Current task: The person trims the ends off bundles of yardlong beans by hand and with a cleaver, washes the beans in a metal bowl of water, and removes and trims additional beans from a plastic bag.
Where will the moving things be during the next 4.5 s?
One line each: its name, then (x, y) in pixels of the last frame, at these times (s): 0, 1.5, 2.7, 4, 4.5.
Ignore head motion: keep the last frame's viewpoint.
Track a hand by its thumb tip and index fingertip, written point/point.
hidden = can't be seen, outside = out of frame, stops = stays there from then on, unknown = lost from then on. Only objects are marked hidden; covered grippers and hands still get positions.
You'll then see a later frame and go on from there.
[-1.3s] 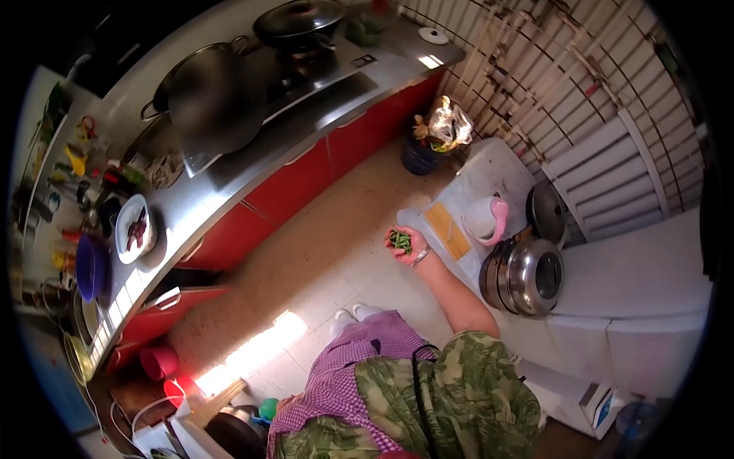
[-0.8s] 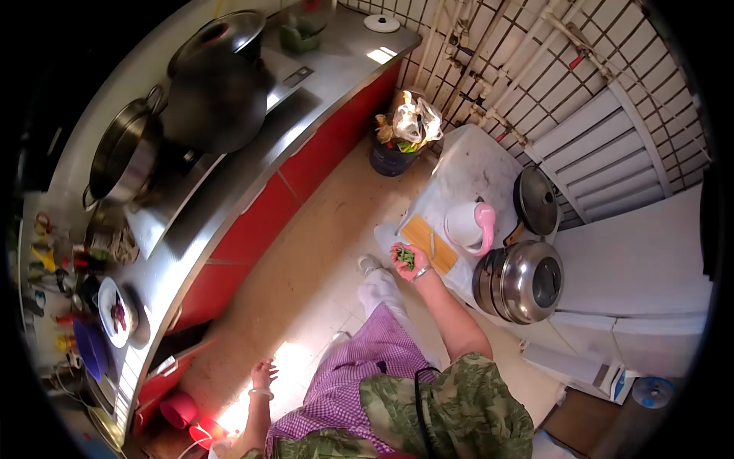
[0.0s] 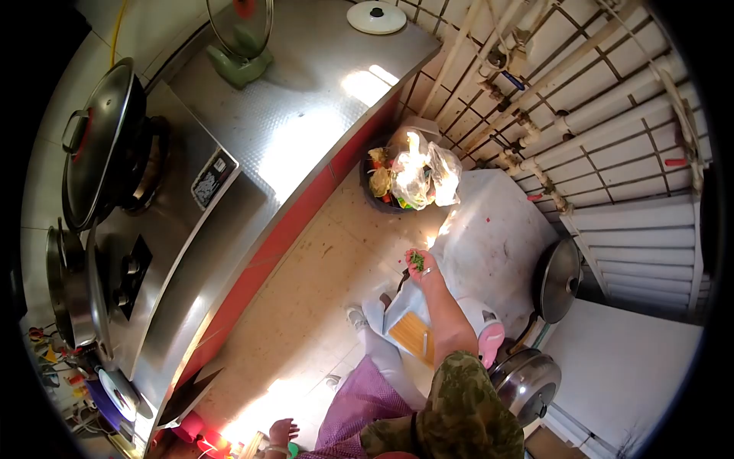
left hand: (289, 420)/(293, 419) outside outside outside outside
right hand: (416, 248)/(412, 251) (304, 427)/(308, 431) outside outside outside

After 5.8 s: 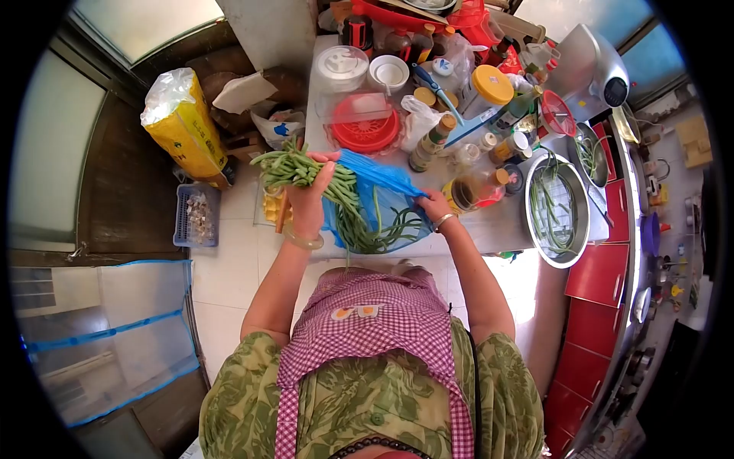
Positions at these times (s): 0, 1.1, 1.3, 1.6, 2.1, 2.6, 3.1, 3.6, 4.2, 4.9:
blue plastic bag: (382, 204) (379, 177) (371, 204) (371, 191) (376, 192) (383, 204) stops
tied bundle of yardlong beans: (327, 184) (157, 134) (111, 151) (76, 110) (64, 159) (181, 228) (218, 248) (215, 241) (220, 249) (208, 256)
few loose yardlong beans: hidden hidden hidden hidden hidden hidden hidden hidden (304, 210) (282, 238)
left hand: (332, 167)/(326, 162) (40, 177)/(45, 143) unknown
right hand: (415, 200)/(409, 195) (430, 200)/(433, 205) (433, 202)/(433, 206) (433, 205)/(434, 207) (428, 199)/(429, 198) (305, 241)/(303, 162) (274, 248)/(259, 260) (268, 235)/(265, 227) (286, 216)/(292, 223) (272, 256)/(274, 251)

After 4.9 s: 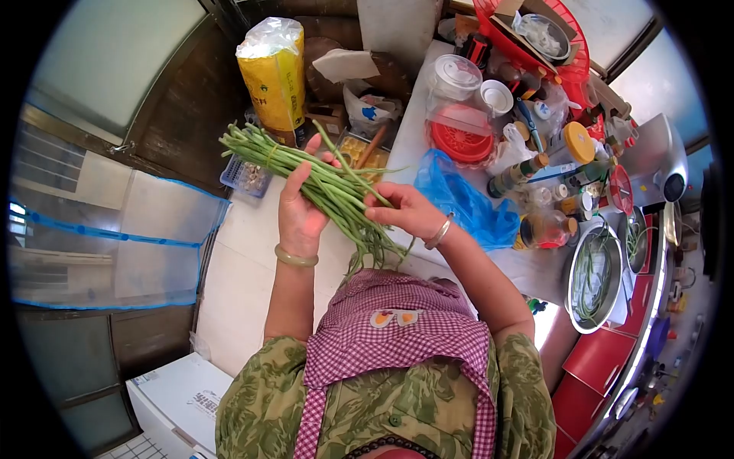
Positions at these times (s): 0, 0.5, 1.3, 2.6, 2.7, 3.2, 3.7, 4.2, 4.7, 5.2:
tied bundle of yardlong beans: (321, 184) (319, 189) (322, 194) (302, 226) (303, 218) (329, 203) (290, 218) (270, 217) (273, 206) (273, 200)
few loose yardlong beans: (384, 201) (389, 192) (380, 195) (364, 209) (358, 222) (388, 205) (430, 178) (449, 171) (350, 210) (348, 199)
left hand: (303, 164)/(318, 141) (302, 190)/(317, 141) (327, 200)/(336, 144) (246, 187)/(272, 181) (262, 171)/(295, 156) (315, 185)/(328, 162) (245, 182)/(261, 168) (186, 196)/(199, 187) (205, 191)/(216, 188) (207, 192)/(217, 181)
right hand: (369, 214)/(369, 211) (373, 193)/(368, 184) (361, 201)/(363, 191) (350, 228)/(343, 220) (339, 247)/(330, 234) (365, 219)/(360, 212) (414, 173)/(405, 183) (432, 164)/(428, 166) (339, 217)/(338, 207) (335, 208)/(335, 198)

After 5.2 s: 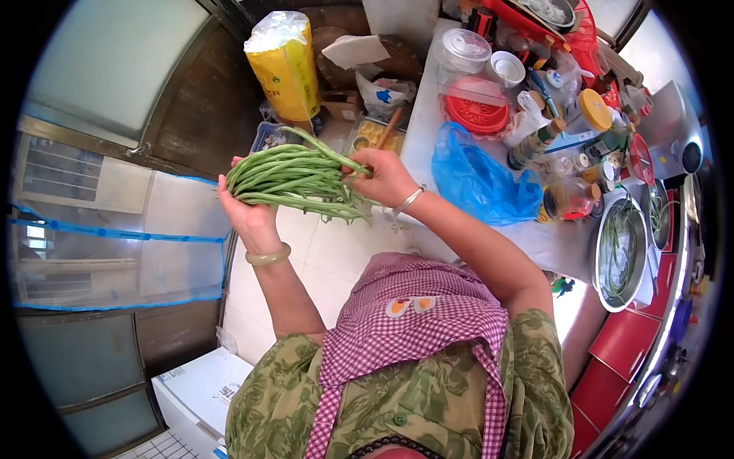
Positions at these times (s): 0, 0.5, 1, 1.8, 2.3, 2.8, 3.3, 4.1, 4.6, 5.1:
tied bundle of yardlong beans: (287, 178) (287, 184) (257, 190) (256, 240) (255, 229) (259, 226) (262, 222) (276, 250) (306, 236) (450, 293)
few loose yardlong beans: (362, 171) (392, 165) (442, 126) (415, 133) (470, 94) (534, 63) (692, 152) hidden hidden hidden
left hand: (220, 175)/(230, 162) (209, 181)/(219, 170) (191, 202)/(190, 192) (188, 198)/(209, 193) (191, 190)/(207, 183) (199, 191)/(214, 180) (206, 178)/(222, 169) (203, 181)/(221, 171) (236, 164)/(252, 155) (370, 236)/(378, 216)
right hand: (351, 181)/(349, 171) (385, 172)/(383, 166) (440, 120)/(428, 120) (397, 138)/(386, 142) (460, 79)/(445, 98) (527, 16)/(505, 31) unknown

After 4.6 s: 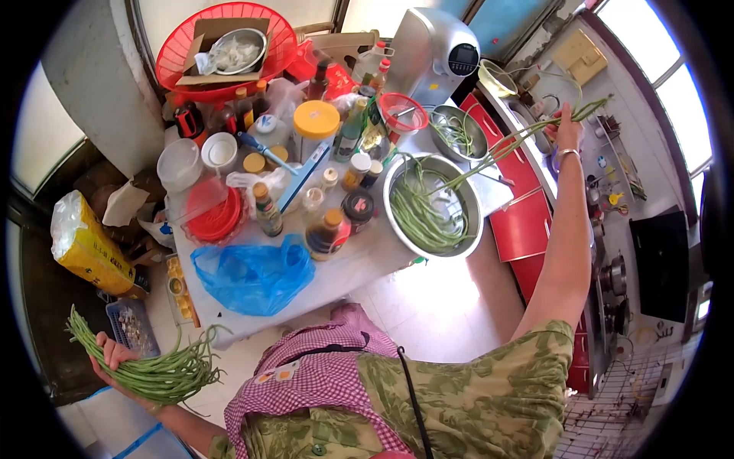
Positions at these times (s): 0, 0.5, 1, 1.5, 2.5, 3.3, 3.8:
tied bundle of yardlong beans: (149, 374) (219, 357) (254, 347) (234, 314) (192, 414) (190, 404) (186, 407)
few loose yardlong beans: (537, 129) (513, 93) (457, 133) (448, 140) (410, 167) stops
left hand: (95, 354)/(97, 345) (137, 356)/(139, 345) (170, 349)/(169, 339) (164, 299)/(174, 284) (161, 417)/(152, 396) (155, 405)/(147, 388) (150, 409)/(143, 393)
right hand: (563, 100)/(555, 114) (542, 80)/(536, 86) (461, 147)/(460, 139) (421, 117)/(414, 115) (228, 339)/(208, 331) (217, 339)/(216, 334) (224, 339)/(220, 344)

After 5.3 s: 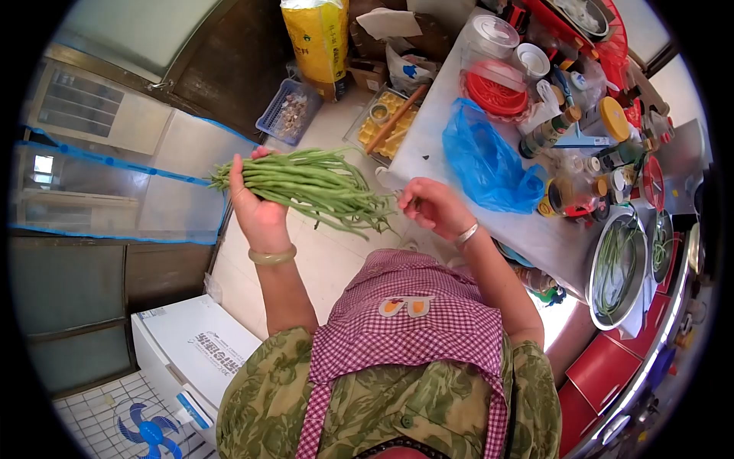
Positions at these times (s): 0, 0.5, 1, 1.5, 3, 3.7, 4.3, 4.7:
tied bundle of yardlong beans: (298, 184) (285, 168) (269, 162) (287, 154) (294, 177) (309, 191) (300, 203) (278, 219)
left hand: (237, 159)/(250, 154) (276, 158)/(279, 147) (280, 148)/(268, 143) (234, 145)/(251, 134) (204, 161)/(212, 161) (230, 159)/(242, 161) (219, 169)/(229, 171) (198, 170)/(216, 158)
right hand: (413, 190)/(408, 195) (356, 194)/(342, 201) (353, 199)/(350, 204) (393, 196)/(383, 195) (400, 192)/(392, 190) (375, 212)/(371, 213) (427, 173)/(425, 176) (408, 195)/(400, 194)

